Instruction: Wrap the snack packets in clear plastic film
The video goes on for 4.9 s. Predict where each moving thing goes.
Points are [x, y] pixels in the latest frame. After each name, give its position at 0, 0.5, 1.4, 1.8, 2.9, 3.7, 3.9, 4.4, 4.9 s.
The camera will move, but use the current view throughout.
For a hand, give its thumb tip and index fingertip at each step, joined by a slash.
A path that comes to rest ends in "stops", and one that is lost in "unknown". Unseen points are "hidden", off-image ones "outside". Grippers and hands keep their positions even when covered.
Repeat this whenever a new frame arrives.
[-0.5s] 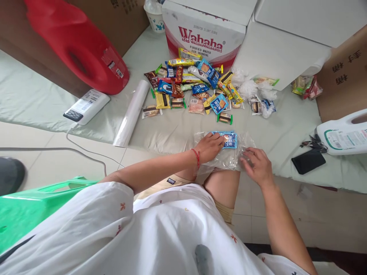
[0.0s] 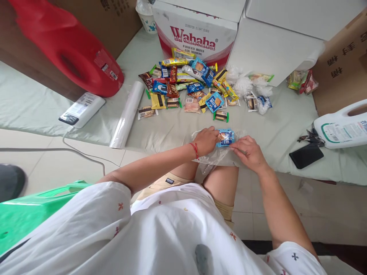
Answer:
stack of blue biscuit packets: [225, 138] [217, 137] [216, 135] [218, 136] [226, 138] [224, 135] [223, 135] stops
clear plastic film sheet: [224, 151] [216, 141] [213, 137] [222, 136] [231, 138] [225, 136] [224, 136] [220, 136] [221, 136]
left hand: [216, 141]/[217, 144] [213, 147]/[212, 124] [196, 133]/[197, 131] [204, 132]/[205, 131] [223, 136]/[223, 138] [216, 138]/[224, 133] [219, 141]/[230, 131] [216, 127]/[225, 112] [215, 139]/[226, 119]
right hand: [231, 149]/[227, 147] [225, 132]/[225, 133] [229, 136]/[223, 130] [216, 145]/[210, 139] [241, 140]/[246, 139] [219, 144]/[220, 135] [217, 151]/[217, 137] [224, 145]/[222, 133] [223, 141]/[219, 133]

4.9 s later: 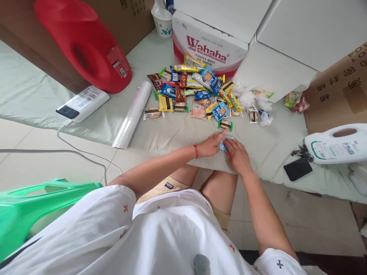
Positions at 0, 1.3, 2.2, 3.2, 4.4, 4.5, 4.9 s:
stack of blue biscuit packets: [227, 144] [300, 137] [299, 94] stops
clear plastic film sheet: [227, 144] [298, 136] [299, 94] stops
crumpled clear plastic film sheet: [265, 118] [265, 118] [265, 118] [231, 132] [226, 142] [225, 141] [221, 140]
left hand: [219, 146]/[231, 128] [181, 143]/[184, 142] [175, 147]/[182, 149] [221, 130]/[219, 131] [220, 128]/[217, 132] [218, 124]/[216, 128] [219, 128]/[214, 128]
right hand: [227, 148]/[223, 140] [313, 130]/[316, 137] [276, 117]/[275, 122] [238, 133]/[234, 140] [227, 133]/[230, 137] [229, 133]/[231, 137] [223, 133]/[225, 136]

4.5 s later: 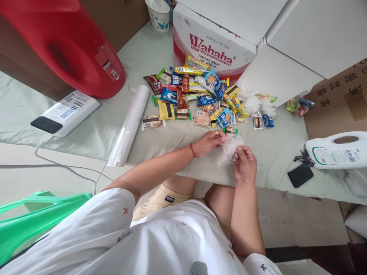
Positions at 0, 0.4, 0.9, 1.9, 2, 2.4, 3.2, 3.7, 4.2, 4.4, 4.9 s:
crumpled clear plastic film sheet: [230, 149] [225, 149] [229, 148] [234, 143] [233, 144] [230, 147] [227, 143] [233, 156] [221, 154] [225, 158] [221, 167]
left hand: [228, 137]/[223, 140] [228, 141]/[220, 139] [232, 150]/[225, 146] [226, 136]/[221, 138] [226, 136]/[221, 138] [227, 134]/[221, 138] [220, 130]/[215, 134] [230, 149]/[227, 145] [215, 123]/[210, 124] [215, 126]/[211, 128] [222, 142]/[219, 144]
right hand: [238, 147]/[239, 148] [232, 146]/[233, 147] [234, 146]/[236, 148] [249, 153]/[251, 155] [248, 154]/[250, 157] [243, 149]/[244, 147] [237, 152]/[234, 151] [242, 156]/[238, 154] [249, 175]/[250, 176] [253, 175]/[255, 178] [237, 158]/[238, 155]

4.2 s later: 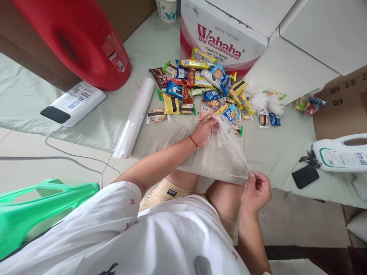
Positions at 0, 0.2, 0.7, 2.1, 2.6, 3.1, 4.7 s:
crumpled clear plastic film sheet: [225, 151] [229, 155] [226, 166] [223, 155] [223, 155] [222, 153] [213, 153]
left hand: [221, 119]/[215, 120] [220, 123]/[216, 124] [227, 138]/[223, 141] [210, 152]/[211, 139] [201, 152]/[204, 136] [200, 151]/[203, 136] [199, 148]/[202, 136]
right hand: [253, 173]/[254, 174] [257, 173]/[258, 176] [242, 156]/[242, 152] [249, 146]/[248, 148] [250, 151]/[249, 148] [239, 116]/[236, 113] unknown

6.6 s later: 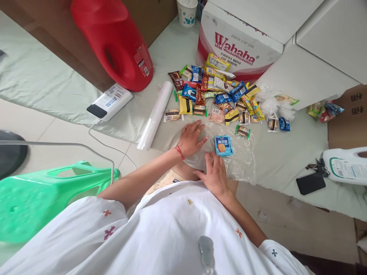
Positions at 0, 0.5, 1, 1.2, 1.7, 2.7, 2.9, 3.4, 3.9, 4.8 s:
crumpled clear plastic film sheet: [225, 155] [224, 154] [228, 153] [229, 154] [234, 153] [236, 151] [233, 151] [228, 150] [224, 149] [225, 151]
left hand: [207, 138]/[205, 126] [208, 134]/[207, 134] [207, 128]/[206, 132] [212, 128]/[211, 132] [223, 126]/[223, 123] [210, 133]/[206, 134] [214, 135]/[212, 133] [216, 129]/[214, 129] stops
right hand: [195, 170]/[202, 153] [223, 145]/[232, 140] [213, 159]/[215, 154] [217, 161]/[216, 162] [228, 164]/[225, 165] [242, 158]/[238, 157] [242, 151]/[238, 148] [231, 149]/[235, 151] [224, 144]/[227, 142] [219, 151]/[217, 139]

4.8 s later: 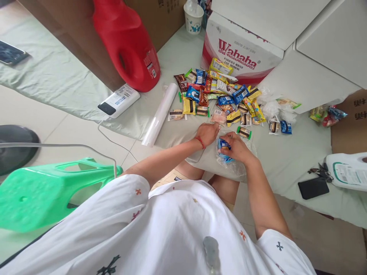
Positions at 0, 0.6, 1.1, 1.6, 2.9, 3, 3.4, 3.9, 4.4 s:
crumpled clear plastic film sheet: [226, 150] [234, 152] [236, 152] [241, 154] [227, 148] [225, 146] [224, 145] [235, 157] [231, 162]
pair of blue biscuit packets: [225, 149] [224, 151] [228, 153] [231, 158] [227, 151] [226, 151] [226, 152] [234, 156] [228, 156]
left hand: [219, 128]/[217, 128] [219, 127]/[217, 128] [224, 129]/[219, 129] [232, 153]/[233, 152] [232, 134]/[227, 127] [229, 131]/[225, 124] [216, 120]/[209, 119] [224, 148]/[228, 148] [226, 156]/[229, 155]
right hand: [220, 150]/[218, 139] [218, 157]/[225, 142] [239, 164]/[236, 166] [243, 165]/[241, 166] [223, 160]/[220, 158] [223, 160]/[220, 157] [222, 160]/[219, 158] [221, 161]/[218, 155] [244, 171]/[240, 163]

